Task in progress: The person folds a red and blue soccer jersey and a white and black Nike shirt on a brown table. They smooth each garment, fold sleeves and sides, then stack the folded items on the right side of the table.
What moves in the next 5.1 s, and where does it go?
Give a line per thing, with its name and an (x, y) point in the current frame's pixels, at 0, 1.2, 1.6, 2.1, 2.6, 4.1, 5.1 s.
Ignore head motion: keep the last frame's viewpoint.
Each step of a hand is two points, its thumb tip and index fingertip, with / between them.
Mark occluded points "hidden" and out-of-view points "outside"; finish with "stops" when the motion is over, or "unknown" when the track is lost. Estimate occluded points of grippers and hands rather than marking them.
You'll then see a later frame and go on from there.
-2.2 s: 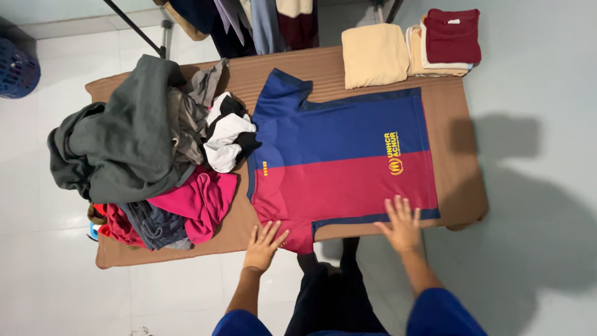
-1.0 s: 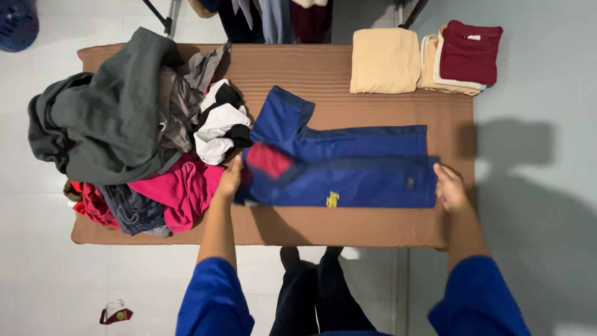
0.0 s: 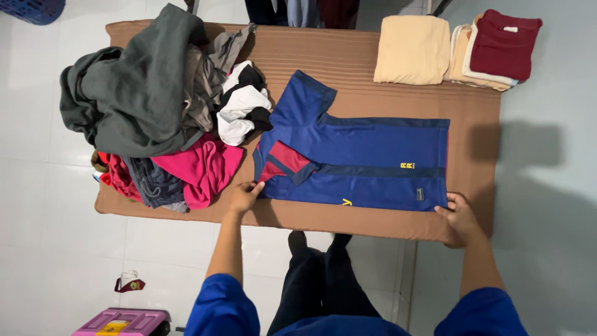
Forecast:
left hand: (263, 184)/(255, 184) (288, 200)/(289, 195) (299, 204)/(303, 186) (296, 195)/(297, 175) (267, 163)/(284, 169) (264, 168)/(260, 166) (300, 131)/(274, 115)
right hand: (433, 204)/(438, 192) (299, 184)/(294, 178) (320, 179)/(325, 163) (422, 192)/(440, 181) (316, 156)/(328, 152) (415, 182)/(418, 179) (409, 134)/(422, 116)

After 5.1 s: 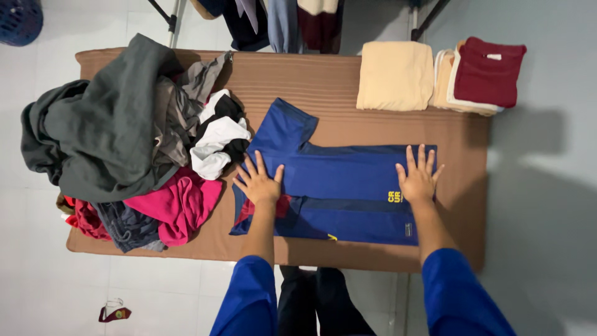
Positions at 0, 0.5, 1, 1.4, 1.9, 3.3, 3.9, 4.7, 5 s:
red and blue soccer jersey: (340, 191) (338, 193) (335, 208) (339, 210) (339, 218) (334, 214) (334, 214) (334, 214) (344, 216)
left hand: (283, 165)/(255, 150) (267, 133)/(255, 134) (252, 190)/(246, 190) (247, 199)/(244, 201) (251, 216)/(244, 217) (320, 216)/(316, 199) (359, 242)/(365, 235) (375, 234)/(377, 210) (375, 236)/(377, 210)
right hand: (396, 166)/(408, 147) (393, 157)/(393, 148) (412, 197)/(414, 191) (412, 214)/(414, 210) (365, 221)/(367, 211) (417, 224)/(430, 212) (438, 246)/(427, 233) (423, 214)/(447, 207) (428, 215)/(428, 207)

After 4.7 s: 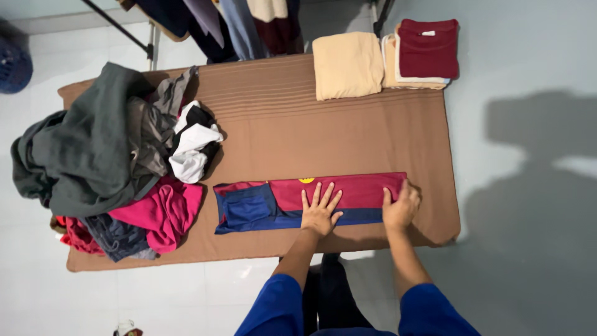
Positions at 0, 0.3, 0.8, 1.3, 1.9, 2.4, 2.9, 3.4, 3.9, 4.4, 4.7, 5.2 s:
red and blue soccer jersey: (312, 202) (316, 202) (276, 203) (267, 202) (264, 203) (257, 204) (257, 204) (264, 201) (247, 203) (239, 205) (233, 204) (218, 198)
left hand: (342, 214)/(340, 190) (341, 215)/(341, 191) (245, 191)/(257, 190) (225, 196)/(227, 201) (214, 193)/(215, 194) (247, 202)/(242, 184) (226, 198)/(217, 182) (283, 224)/(279, 200) (258, 220)/(265, 211) (231, 226)/(233, 220) (223, 223)/(219, 226) (190, 185)/(220, 187)
right hand: (385, 190)/(405, 180) (386, 188)/(388, 182) (261, 204)/(262, 193) (245, 208)/(245, 193) (295, 182)/(299, 179) (247, 200)/(247, 184) (287, 196)/(295, 179) (301, 204)/(302, 201) (273, 185)/(257, 182) (231, 185)/(232, 179) (245, 181)/(255, 173) (226, 220)/(216, 204)

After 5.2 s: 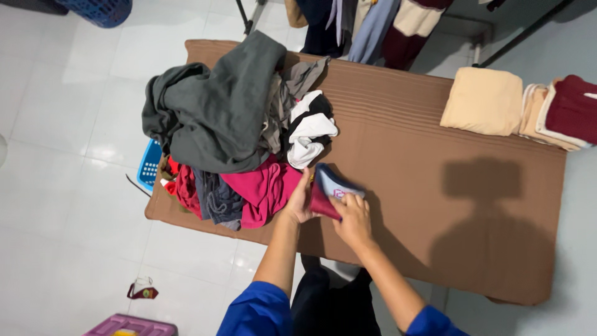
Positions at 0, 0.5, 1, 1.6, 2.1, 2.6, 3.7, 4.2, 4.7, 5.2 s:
red and blue soccer jersey: (334, 193) (375, 191) (480, 177) (573, 99) (580, 95) (586, 101) stops
white and black shirt: (311, 129) (311, 129) (311, 129) (311, 129) (311, 129) (311, 129) (311, 129) (311, 129) (328, 152) (397, 221)
left hand: (306, 173)/(329, 182) (354, 172)/(366, 178) (461, 153)/(464, 163) (534, 89)/(520, 77) (538, 88)/(532, 62) (497, 116)/(499, 98) (368, 200)/(362, 181) (322, 220)/(313, 199) (301, 208)/(288, 186) (357, 220)/(354, 195)
right hand: (336, 218)/(332, 199) (401, 197)/(410, 185) (499, 176)/(510, 163) outside (595, 95)/outside (540, 97)/(562, 74) (396, 195)/(404, 178) (315, 163)/(321, 139) (334, 155)/(335, 151) (465, 178)/(439, 173)

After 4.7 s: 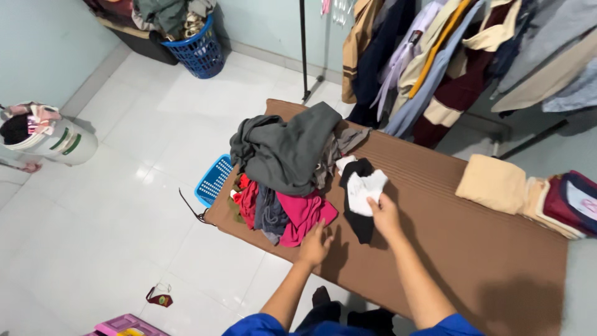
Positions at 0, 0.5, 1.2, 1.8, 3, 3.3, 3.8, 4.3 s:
white and black shirt: (362, 196) (415, 248) (469, 282) (448, 271) (462, 261) (364, 245) (423, 285) (435, 272)
left hand: (331, 238)/(324, 218) (383, 243)/(385, 222) (506, 274)/(517, 262) (429, 301)/(424, 291) (413, 213)/(413, 211) (446, 223)/(446, 222) (457, 268)/(451, 244) (432, 254)/(428, 251)
right hand: (367, 198)/(369, 196) (469, 218)/(451, 214) (506, 299)/(513, 263) (488, 259)/(483, 248) (596, 278)/outside (460, 288)/(466, 262) (455, 273)/(453, 270) (495, 257)/(486, 256)

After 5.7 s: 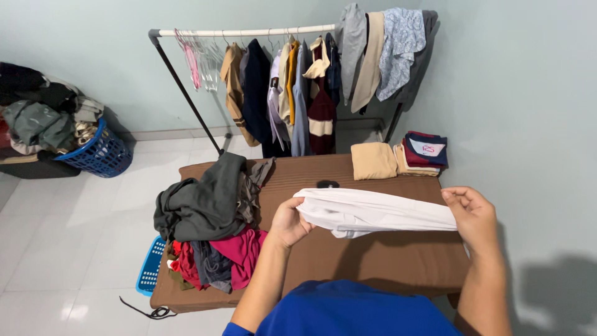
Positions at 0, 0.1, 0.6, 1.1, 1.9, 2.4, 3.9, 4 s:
white and black shirt: (373, 212) (369, 210) (334, 223) (343, 232) (337, 223) (345, 216) (356, 233) (347, 232)
left hand: (302, 197)/(318, 192) (298, 195)/(315, 187) (324, 198)/(337, 192) (335, 223)/(334, 216) (325, 198)/(335, 191) (301, 199)/(324, 190) (338, 224)/(342, 213) (334, 213)/(339, 203)
right hand: (447, 195)/(444, 193) (441, 192)/(439, 189) (343, 228)/(359, 189) (354, 202)/(346, 198) (350, 225)/(357, 213) (386, 216)/(380, 200) (390, 202)/(396, 194) (373, 213)/(375, 210)

